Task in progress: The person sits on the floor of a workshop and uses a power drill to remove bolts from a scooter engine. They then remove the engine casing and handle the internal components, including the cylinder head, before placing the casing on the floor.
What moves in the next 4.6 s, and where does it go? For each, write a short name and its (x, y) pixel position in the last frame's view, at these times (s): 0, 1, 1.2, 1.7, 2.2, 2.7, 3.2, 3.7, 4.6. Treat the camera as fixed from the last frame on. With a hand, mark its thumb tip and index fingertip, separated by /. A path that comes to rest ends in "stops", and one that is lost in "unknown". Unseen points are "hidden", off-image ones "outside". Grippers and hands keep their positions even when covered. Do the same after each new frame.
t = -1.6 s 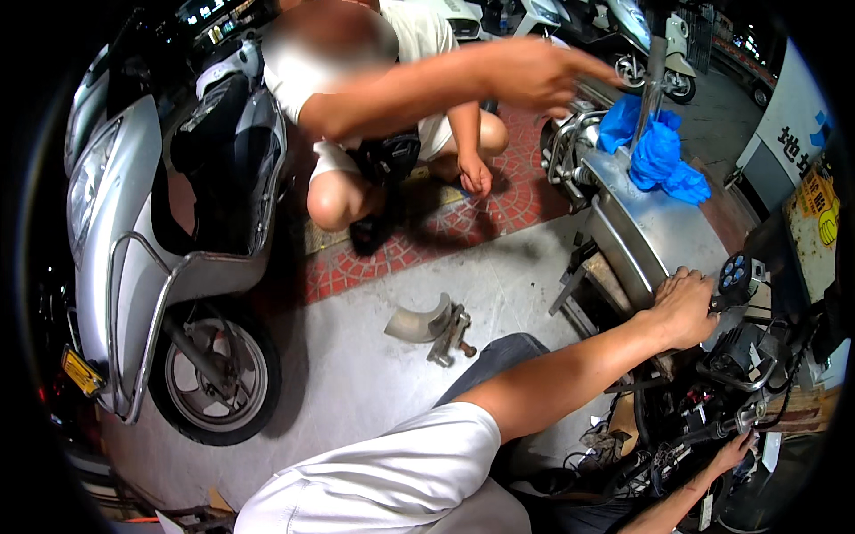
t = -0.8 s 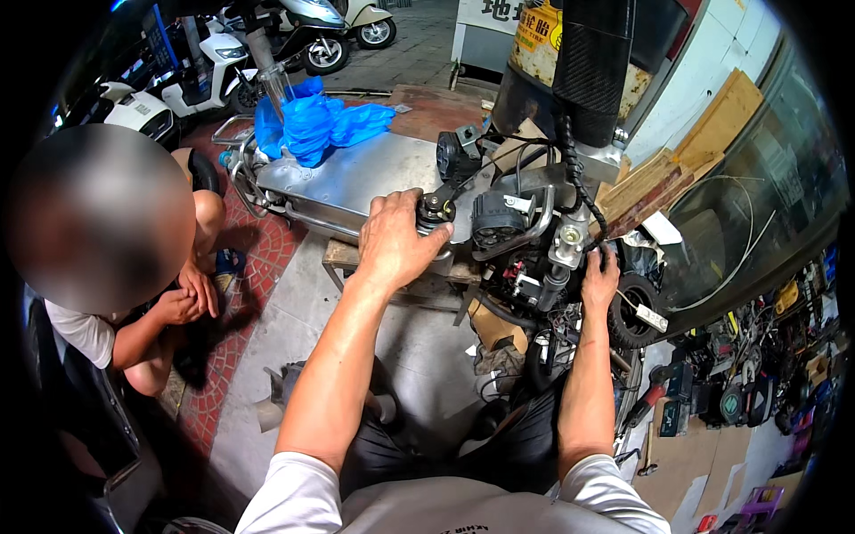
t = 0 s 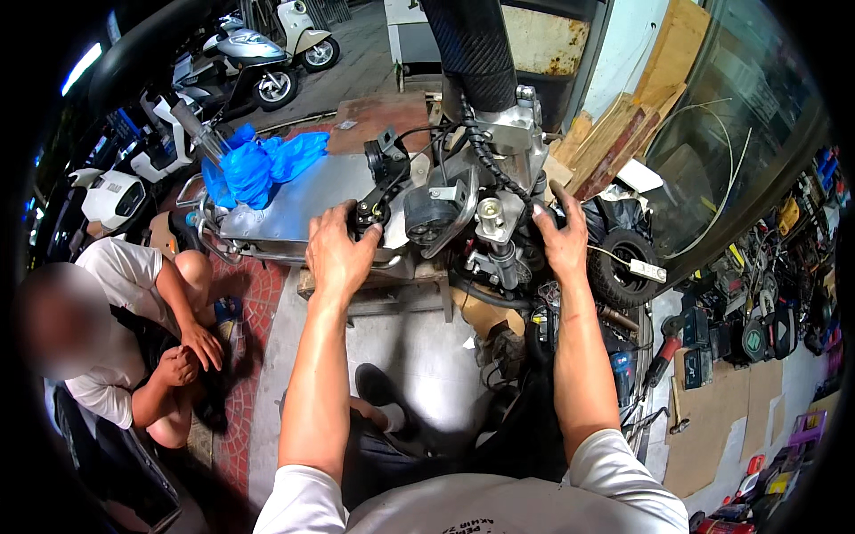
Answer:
black finned LED spotlight with bracket: (385, 160) (385, 160) (385, 160) (385, 160) (385, 160) (375, 159) (386, 104) (435, 51) (433, 75)
left hand: (375, 228)/(351, 205) (394, 221)/(373, 203) (386, 222)/(367, 205) (388, 228)/(366, 207) (385, 231)/(356, 200) (380, 175)/(347, 149) (392, 111)/(378, 86) (439, 73)/(432, 31) (427, 243)/(421, 189)
right hand: (535, 210)/(554, 184) (585, 204)/(595, 190) (575, 203)/(585, 188) (576, 205)/(586, 193) (555, 208)/(562, 197) (533, 206)/(546, 198) (551, 215)/(558, 207) (525, 63)/(522, 68) (467, 69)/(453, 67)

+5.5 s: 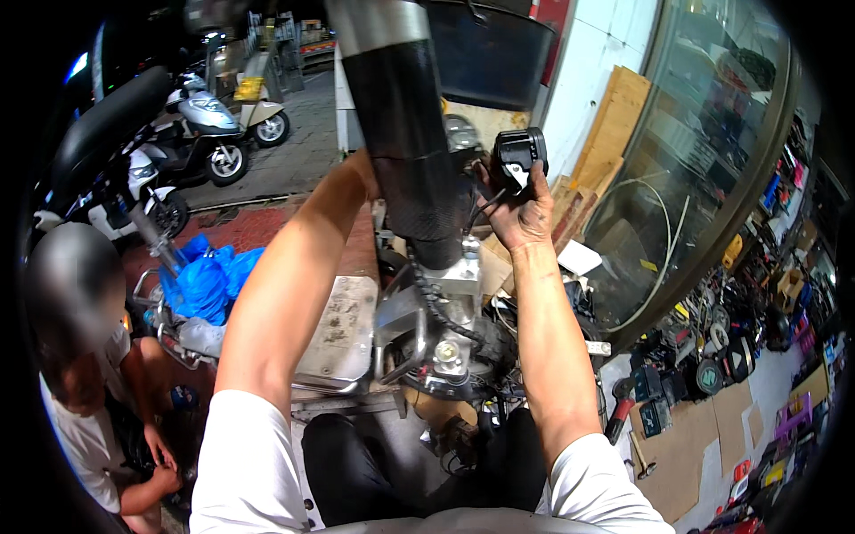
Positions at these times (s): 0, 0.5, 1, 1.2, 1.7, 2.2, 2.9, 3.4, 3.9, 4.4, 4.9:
black finned LED spotlight with bracket: (518, 158) (569, 232) (542, 275) (551, 285) (565, 273) (553, 302) (562, 292) (552, 308) (527, 317) stops
black finned LED spotlight with bracket: (461, 139) (534, 250) (528, 343) (536, 347) (543, 331) (500, 379) (501, 391) (513, 373) (512, 365) (515, 363) (526, 348)
round black horn with metal tab: hidden (479, 234) (477, 257) hidden hidden hidden hidden hidden hidden hidden hidden
left hand: (431, 136)/(438, 153) (507, 213)/(521, 218) (402, 174)/(420, 181) (311, 253)/(328, 251) (479, 367)/(467, 370) (481, 402)/(466, 359) (492, 402)/(463, 365) (498, 367)/(498, 352) (498, 390)/(482, 342) (496, 385)/(485, 334) (495, 410)/(506, 386)
right hand: (541, 165)/(506, 158) (589, 250)/(541, 216) (549, 285)/(519, 266) (552, 292)/(518, 272) (560, 276)/(533, 258) (545, 306)/(507, 287) (540, 298)/(520, 288) (568, 292)/(545, 280) (545, 310)/(534, 308) (534, 346)/(521, 337) (515, 364)/(533, 323)

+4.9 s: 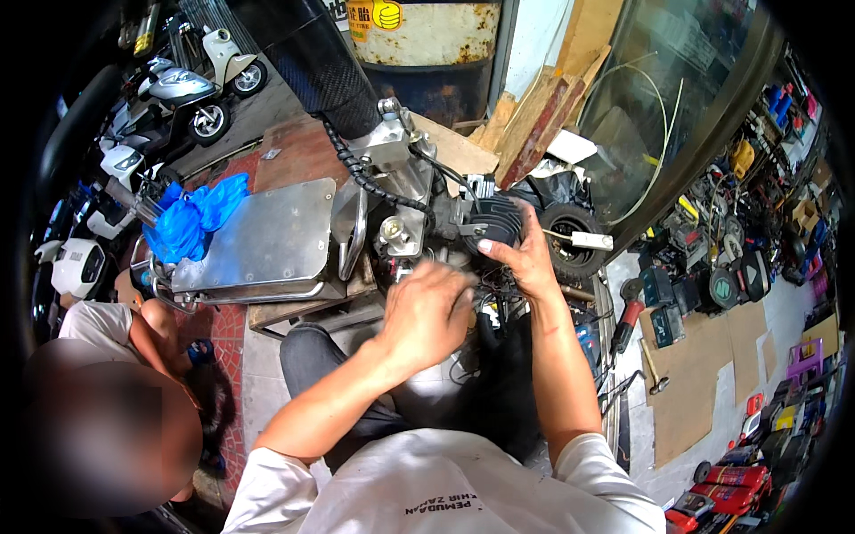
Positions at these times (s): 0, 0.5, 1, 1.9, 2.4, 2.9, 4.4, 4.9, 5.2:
black finned LED spotlight with bracket: (492, 224) (482, 224) (476, 233) (467, 222) (485, 219) (481, 213) (438, 238) (431, 242) (426, 245)
left hand: (460, 297)/(470, 268) (422, 229)/(416, 213) (440, 239)/(443, 197) (428, 241)/(441, 200) (437, 236)/(444, 191) (409, 244)/(419, 225) (396, 233)/(392, 224) (392, 233)/(385, 226) (391, 230)/(381, 225)
right hand: (482, 245)/(503, 200) (476, 229)/(496, 202) (499, 202)/(468, 215) (468, 221)/(472, 202) (498, 220)/(486, 189) (489, 222)/(487, 184) (419, 263)/(459, 211) (411, 271)/(453, 218) (406, 274)/(448, 220)

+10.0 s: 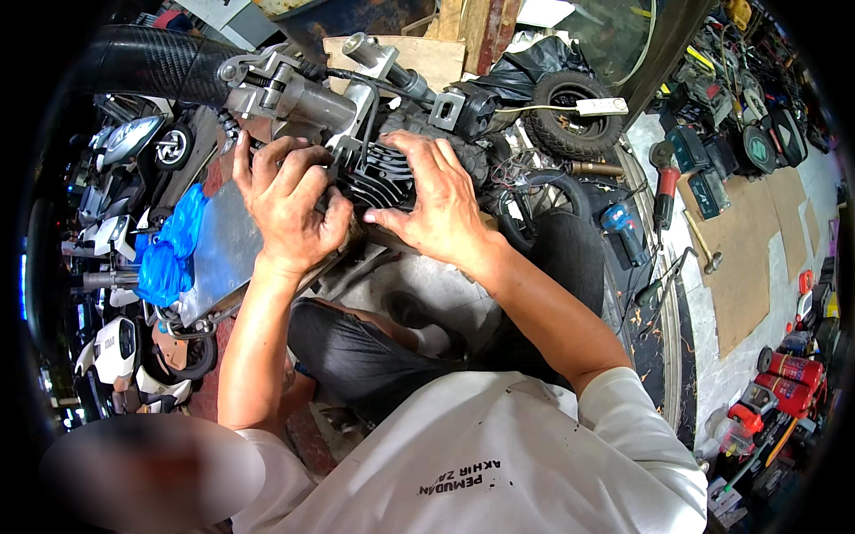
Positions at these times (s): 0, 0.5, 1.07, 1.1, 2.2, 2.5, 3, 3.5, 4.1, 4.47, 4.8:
black finned LED spotlight with bracket: (464, 109) (464, 109) (464, 109) (464, 109) (480, 146) (477, 164) (455, 103) (435, 120) (463, 80) (435, 99) (426, 110)
left hand: (336, 191)/(324, 182) (341, 194)/(348, 165) (363, 207)/(350, 172) stops
right hand: (377, 217)/(390, 139) (379, 215)/(392, 139) (387, 218)/(389, 145) (387, 219)/(389, 145) (464, 182)/(485, 115) (503, 152)/(478, 125) (440, 131)/(479, 75) (431, 125)/(444, 85) (444, 106)/(474, 56) (423, 121)/(449, 86) (414, 131)/(443, 95)

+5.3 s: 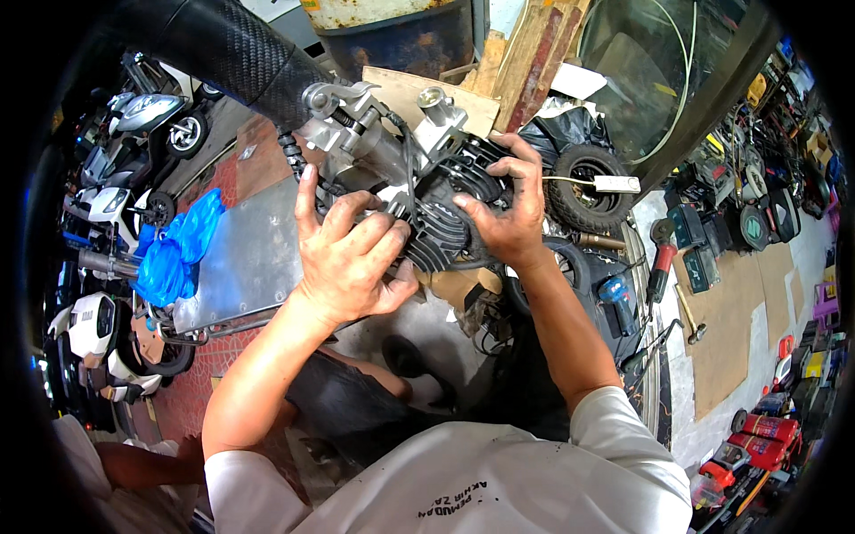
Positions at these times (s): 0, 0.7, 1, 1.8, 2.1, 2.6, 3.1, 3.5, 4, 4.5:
black finned LED spotlight with bracket: (476, 174) (467, 160) (466, 157) (468, 161) (466, 161) (466, 161) (465, 161) (465, 161) (475, 156) (489, 149)
right hand: (460, 196)/(495, 167) (452, 188)/(482, 152) (447, 182)/(479, 146) (448, 185)/(473, 151) (444, 185)/(471, 149) (444, 185)/(471, 148) (443, 186)/(471, 148) (444, 185)/(471, 149) (456, 178)/(481, 144) (470, 162)/(507, 116)

